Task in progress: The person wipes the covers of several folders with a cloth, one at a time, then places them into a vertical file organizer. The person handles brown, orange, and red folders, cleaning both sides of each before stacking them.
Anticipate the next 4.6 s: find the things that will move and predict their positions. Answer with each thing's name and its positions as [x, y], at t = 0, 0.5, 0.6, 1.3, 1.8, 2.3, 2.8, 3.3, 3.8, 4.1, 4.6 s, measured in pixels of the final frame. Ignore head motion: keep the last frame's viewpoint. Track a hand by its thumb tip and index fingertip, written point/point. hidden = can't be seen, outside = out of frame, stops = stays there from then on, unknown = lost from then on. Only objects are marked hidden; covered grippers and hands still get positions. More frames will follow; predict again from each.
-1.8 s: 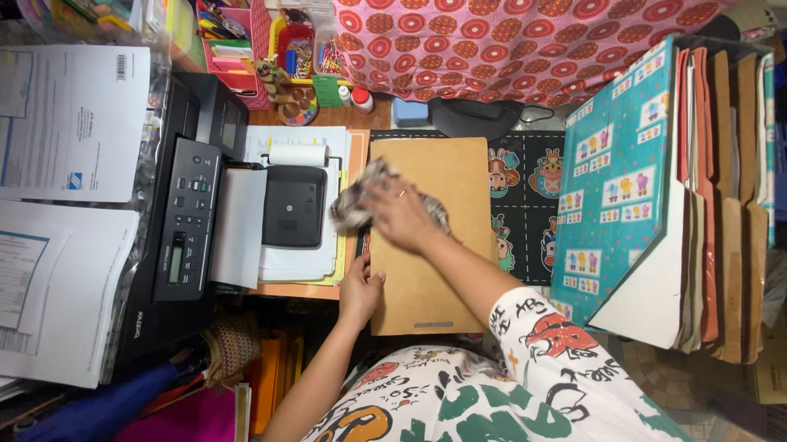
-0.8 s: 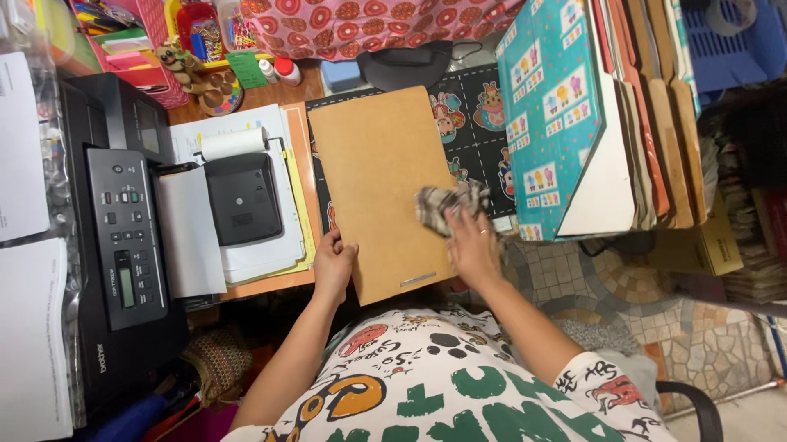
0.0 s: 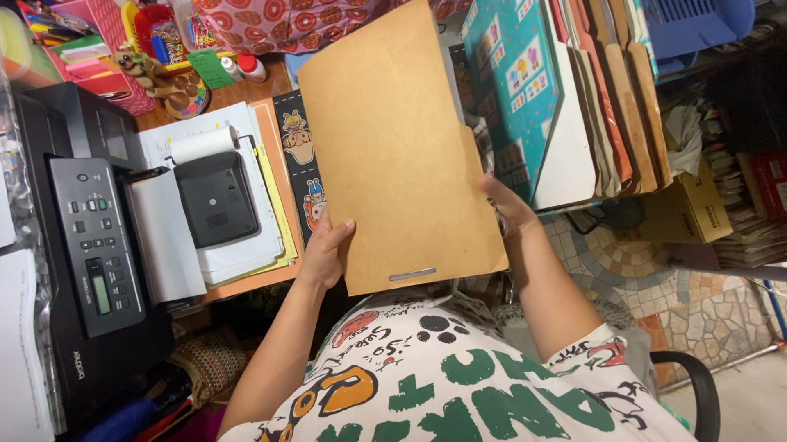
plaid cloth: [484, 153] [471, 135] [438, 126] [362, 143] [351, 213] [317, 219] [429, 118] [390, 161] [455, 134] stops
tan folder with pink tab: [396, 153] [417, 137] [382, 124] [368, 187] [367, 180] [373, 174] [367, 186] [367, 186] [360, 135] [396, 99] [540, 133]
left hand: [352, 224]/[349, 193] [377, 259]/[379, 204] [354, 241]/[353, 208] [327, 245]/[333, 238] [325, 244]/[331, 238] [331, 245]/[334, 238] [330, 245]/[336, 237] [331, 249]/[337, 242] [329, 249]/[328, 232] [379, 233]/[373, 197] [503, 234]/[516, 168]
right hand: [486, 182]/[451, 174] [438, 168]/[421, 173] [422, 151]/[414, 146] [377, 162]/[355, 137] [370, 229]/[349, 213] [337, 232]/[309, 212] [421, 147]/[416, 117] [404, 187]/[384, 158] [389, 170]/[402, 123] [351, 263]/[389, 172] [570, 222]/[562, 206]

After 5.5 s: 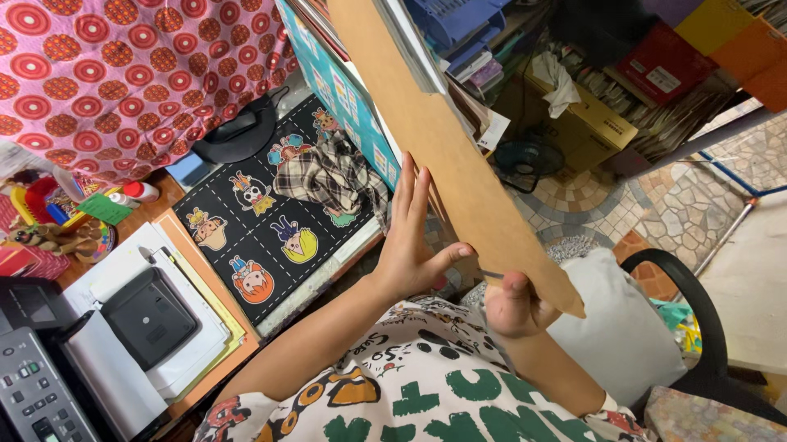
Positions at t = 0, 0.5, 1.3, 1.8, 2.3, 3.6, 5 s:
tan folder with pink tab: [443, 147] [427, 132] [360, 49] [356, 46] [353, 27] [373, 34] [373, 34]
blue and white envelope: [493, 129] [493, 129] [493, 129] [493, 129] [493, 129] [493, 129] [480, 27]
bunch of brown and orange folders: [457, 98] [457, 98] [457, 98] [457, 98] [457, 98] [457, 98] [420, 7]
left hand: [474, 255]/[422, 167] [471, 241]/[417, 169] [423, 164]/[373, 108] [349, 58]/[346, 23] [332, 32]/[339, 15] [499, 181]/[535, 166] [498, 152]/[484, 104]
right hand: [518, 282]/[528, 256] [513, 250]/[515, 226] [429, 150]/[429, 126] [421, 152]/[426, 145] [398, 127]/[407, 89] [524, 119]/[527, 109] [540, 88]/[536, 83]

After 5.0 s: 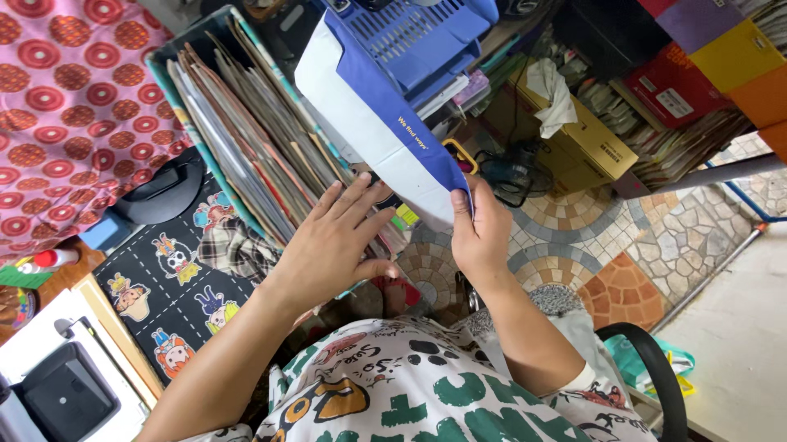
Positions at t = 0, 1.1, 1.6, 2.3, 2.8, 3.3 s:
tan folder with pink tab: [231, 160] [189, 154] [185, 149] [221, 145] [209, 148] [219, 172]
blue and white envelope: [384, 123] [298, 151] [305, 145] [322, 152] hidden hidden
teal patterned file organizer: [258, 135] [258, 135] [258, 135] [258, 135] [258, 135] [245, 146]
bunch of brown and orange folders: [271, 147] [231, 154] [230, 151] [257, 146] [260, 148] [265, 163]
left hand: [400, 270]/[391, 208] [342, 294]/[338, 236] [343, 292]/[338, 238] [347, 200]/[333, 187] [302, 190]/[313, 162] [274, 246]/[233, 208]
right hand: [455, 187]/[455, 176] [362, 214]/[363, 202] [360, 219]/[351, 188] [381, 231]/[380, 220] [386, 218]/[380, 210] [344, 199]/[343, 177]

